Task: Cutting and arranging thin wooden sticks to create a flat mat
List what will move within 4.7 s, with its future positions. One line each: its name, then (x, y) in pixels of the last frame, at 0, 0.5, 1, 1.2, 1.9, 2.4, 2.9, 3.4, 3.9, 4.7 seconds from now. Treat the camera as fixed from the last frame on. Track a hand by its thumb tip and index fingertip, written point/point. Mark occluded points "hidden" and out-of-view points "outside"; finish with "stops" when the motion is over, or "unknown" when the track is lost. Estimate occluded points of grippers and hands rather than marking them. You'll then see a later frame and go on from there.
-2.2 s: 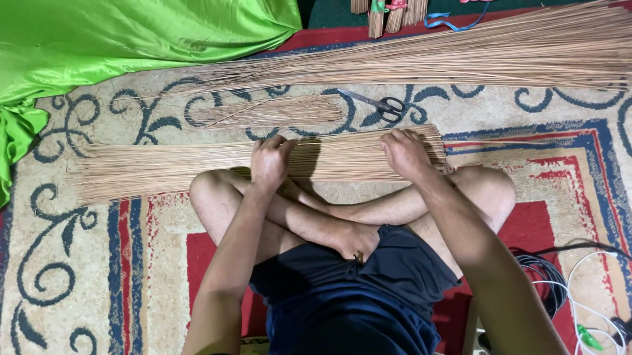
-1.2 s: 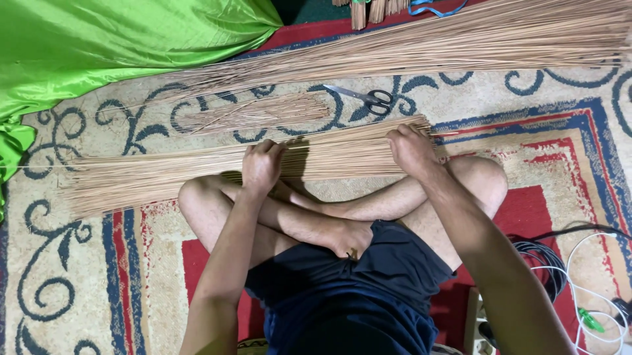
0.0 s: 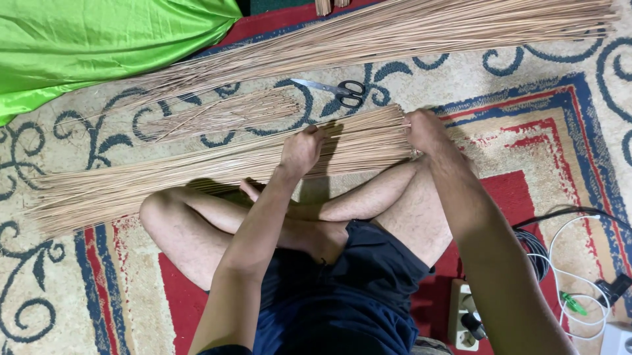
pair of thin wooden sticks: (202, 160) (201, 160) (195, 158) (184, 156) (190, 170) (184, 178) (155, 178) (194, 172) (230, 162) (287, 151)
left hand: (323, 140)/(325, 139) (318, 142)/(322, 141) (297, 136)/(300, 135) (288, 136)/(291, 133) (293, 145)/(296, 149) (294, 143)/(297, 150) (300, 149)/(299, 152) (303, 154)/(305, 155) (292, 157)/(292, 155) (298, 156)/(298, 156)
right hand: (408, 130)/(404, 127) (408, 133)/(405, 128) (406, 121)/(403, 112) (399, 111)/(398, 105) (393, 118)/(400, 109) (395, 120)/(402, 110) (363, 131)/(357, 115) (330, 151)/(330, 151) stops

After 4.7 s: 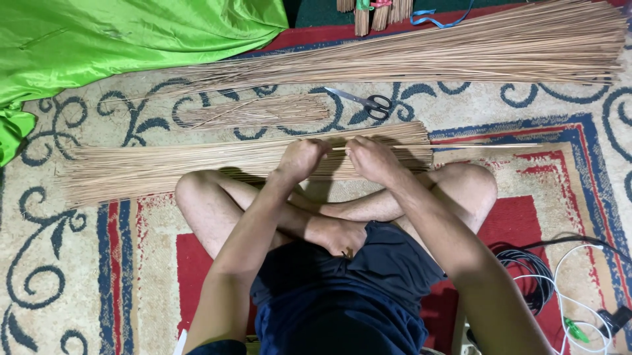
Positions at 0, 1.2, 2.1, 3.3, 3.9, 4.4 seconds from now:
pair of thin wooden sticks: (316, 150) (414, 146) (434, 146) (446, 152) (440, 152) (427, 147)
left hand: (326, 155)/(325, 156) (308, 156)/(308, 154) (319, 158)/(320, 157) (321, 158)/(319, 148) (314, 146)/(318, 134) (305, 142)/(307, 132)
right hand: (353, 154)/(352, 152) (382, 151)/(383, 150) (381, 152)/(379, 151) (336, 158)/(335, 159) (327, 152)/(326, 158) (384, 126)/(391, 115)

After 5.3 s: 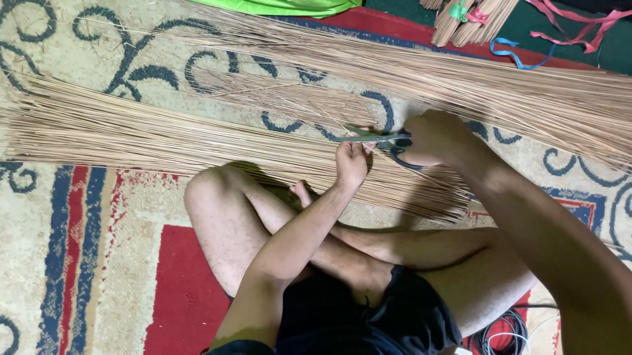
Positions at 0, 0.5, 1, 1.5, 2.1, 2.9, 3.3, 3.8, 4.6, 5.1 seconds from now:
black-handled scissors: (383, 138) (378, 137) (378, 142) (370, 137) (419, 128) stops
pair of thin wooden sticks: (449, 185) (452, 188) (453, 192) (448, 191) (451, 194) (457, 198) (457, 196) (444, 191) (414, 178) (362, 166)
left hand: (355, 138)/(363, 131) (361, 142)/(370, 141) (359, 148)/(368, 147) (357, 147)/(365, 144) (345, 144)/(354, 136) (330, 138)/(339, 130) (314, 129)/(273, 125) (356, 175)/(351, 176) (363, 174)/(366, 168) (344, 172)/(346, 165)
right hand: (406, 155)/(413, 141) (406, 150)/(414, 142) (400, 154)/(406, 141) (391, 146)/(393, 139) (429, 149)/(435, 143) (393, 177)/(387, 180) (406, 179)/(401, 183) (395, 185)/(388, 180) (390, 177)/(390, 176) (402, 182)/(402, 182)

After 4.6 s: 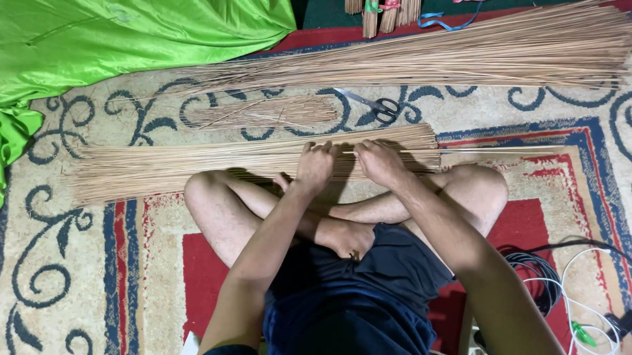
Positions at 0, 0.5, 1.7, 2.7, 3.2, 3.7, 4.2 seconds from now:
pair of thin wooden sticks: (380, 151) (331, 154) (268, 156) hidden hidden hidden hidden
left hand: (329, 157)/(332, 153) (314, 161)/(317, 156) (305, 160)/(311, 158) (321, 162)/(321, 159) (329, 167)/(323, 145) (327, 169)/(320, 145) (323, 163)/(314, 138)
right hand: (360, 157)/(362, 156) (375, 159)/(376, 159) (402, 159)/(398, 158) (416, 154)/(414, 148) (448, 115)/(450, 136) (429, 113)/(436, 136) (409, 132)/(431, 126)

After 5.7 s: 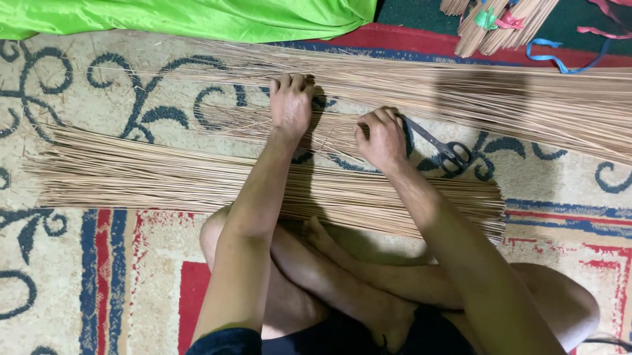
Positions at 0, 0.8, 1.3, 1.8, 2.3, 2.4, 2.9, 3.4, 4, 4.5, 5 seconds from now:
pair of thin wooden sticks: (365, 95) (383, 163) (413, 180) (400, 188) (379, 195) (367, 191) (310, 184) (264, 184) (266, 178) (260, 169) (261, 169)
left hand: (308, 91)/(311, 93) (297, 168)/(298, 167) (333, 185)/(332, 182) (309, 189)/(309, 189) (374, 203)/(374, 204) (361, 196)/(361, 198) (351, 200)/(350, 200) (346, 200)/(347, 201) (389, 204)/(394, 200) (388, 186)/(390, 183) (387, 187)/(385, 185)
right hand: (359, 131)/(361, 123) (350, 166)/(350, 162) (380, 178)/(381, 176) (419, 190)/(421, 188) (393, 197)/(394, 195) (403, 196)/(406, 194) (417, 203)/(418, 200) (424, 202)/(427, 200) (433, 207)/(432, 203) (470, 201)/(467, 198) (470, 201)/(469, 198)

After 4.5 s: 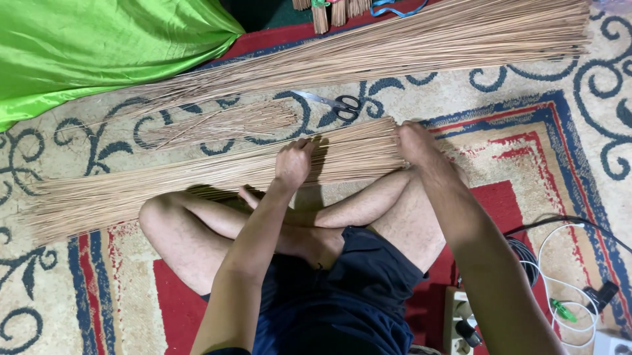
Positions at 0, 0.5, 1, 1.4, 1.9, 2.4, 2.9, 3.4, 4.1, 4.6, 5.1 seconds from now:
pair of thin wooden sticks: (197, 164) (199, 164) (194, 165) (179, 166) (187, 176) (184, 176) (185, 179) (198, 172) (248, 162) (301, 150) (350, 148)
left hand: (311, 148)/(315, 147) (313, 151)/(312, 150) (303, 147)/(304, 146) (290, 148)/(291, 149) (288, 158)/(292, 158) (288, 155)/(292, 160) (296, 154)/(297, 157) (311, 157)/(313, 156) (308, 158)/(310, 157) (281, 156)/(283, 157) (292, 161)/(294, 159)
right hand: (399, 142)/(397, 141) (399, 142)/(400, 141) (398, 132)/(394, 123) (387, 125)/(391, 116) (383, 129)/(390, 117) (383, 129)/(390, 118) (391, 126)/(409, 108) (338, 158)/(335, 156) (335, 156)/(334, 155) (368, 152)/(366, 149) (349, 154)/(346, 153)

